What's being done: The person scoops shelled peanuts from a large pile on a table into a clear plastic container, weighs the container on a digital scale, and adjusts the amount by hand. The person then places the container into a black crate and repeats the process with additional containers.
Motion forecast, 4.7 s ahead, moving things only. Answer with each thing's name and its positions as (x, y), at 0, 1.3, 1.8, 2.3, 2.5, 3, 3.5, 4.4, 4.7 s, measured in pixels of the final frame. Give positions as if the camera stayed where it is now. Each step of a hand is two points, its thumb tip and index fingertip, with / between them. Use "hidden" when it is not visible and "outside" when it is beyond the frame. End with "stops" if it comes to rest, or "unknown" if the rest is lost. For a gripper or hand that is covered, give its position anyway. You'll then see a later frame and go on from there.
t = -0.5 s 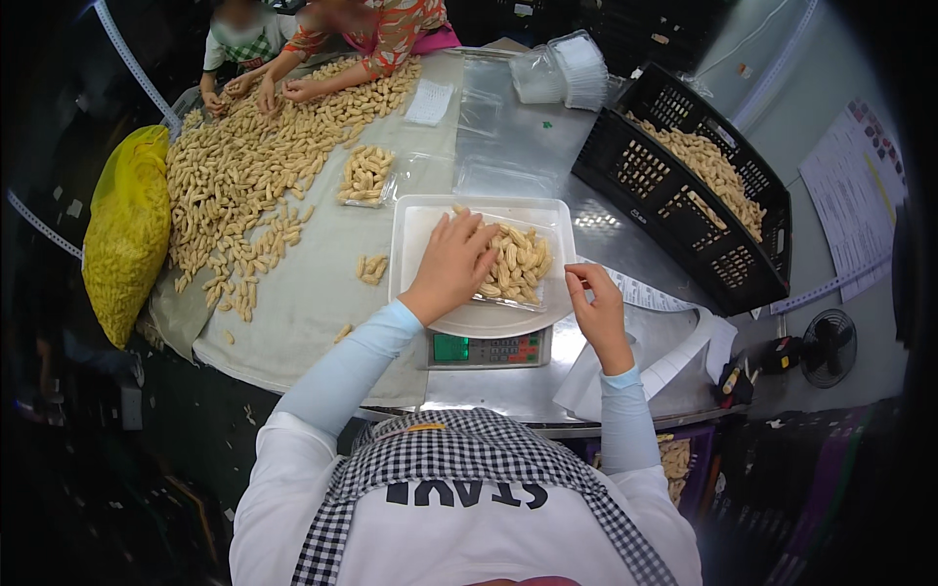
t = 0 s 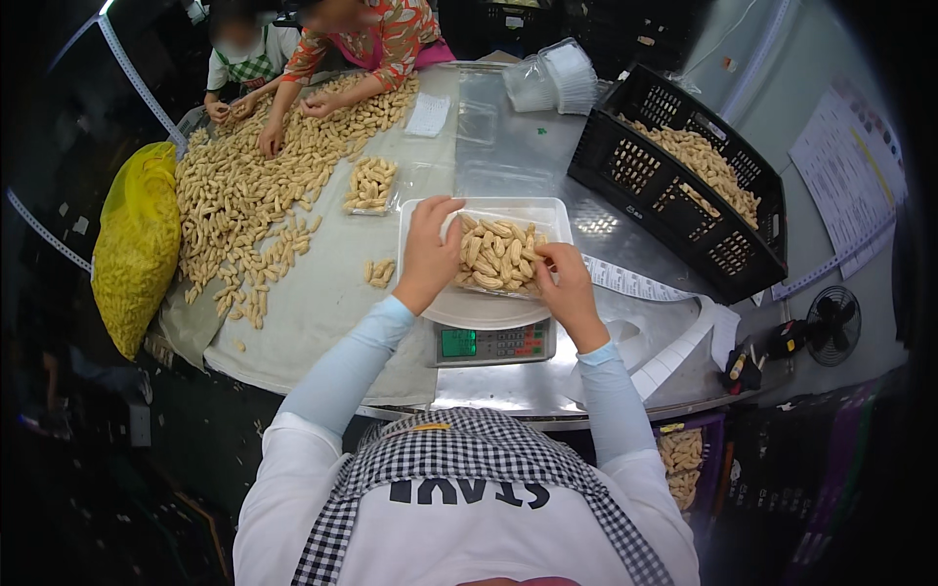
small handful of peanuts: (380, 272) (380, 272) (380, 272) (385, 260) (387, 255) (395, 237) (457, 233) (360, 294) hidden
left hand: (459, 222)/(462, 206) (398, 577)/(421, 560) (271, 296)/(271, 276) (401, 282)/(394, 262) (394, 271)/(386, 262) (413, 228)/(429, 229) (478, 234)/(474, 205) (375, 276)/(378, 266) (466, 216)/(463, 210)
right hand: (538, 264)/(540, 252) (548, 366)/(547, 358) (532, 368)/(529, 360) (509, 383)/(507, 376) (506, 386)/(504, 378) (480, 382)/(479, 375) (498, 391)/(495, 383) (511, 357)/(507, 346) (510, 298)/(507, 286)

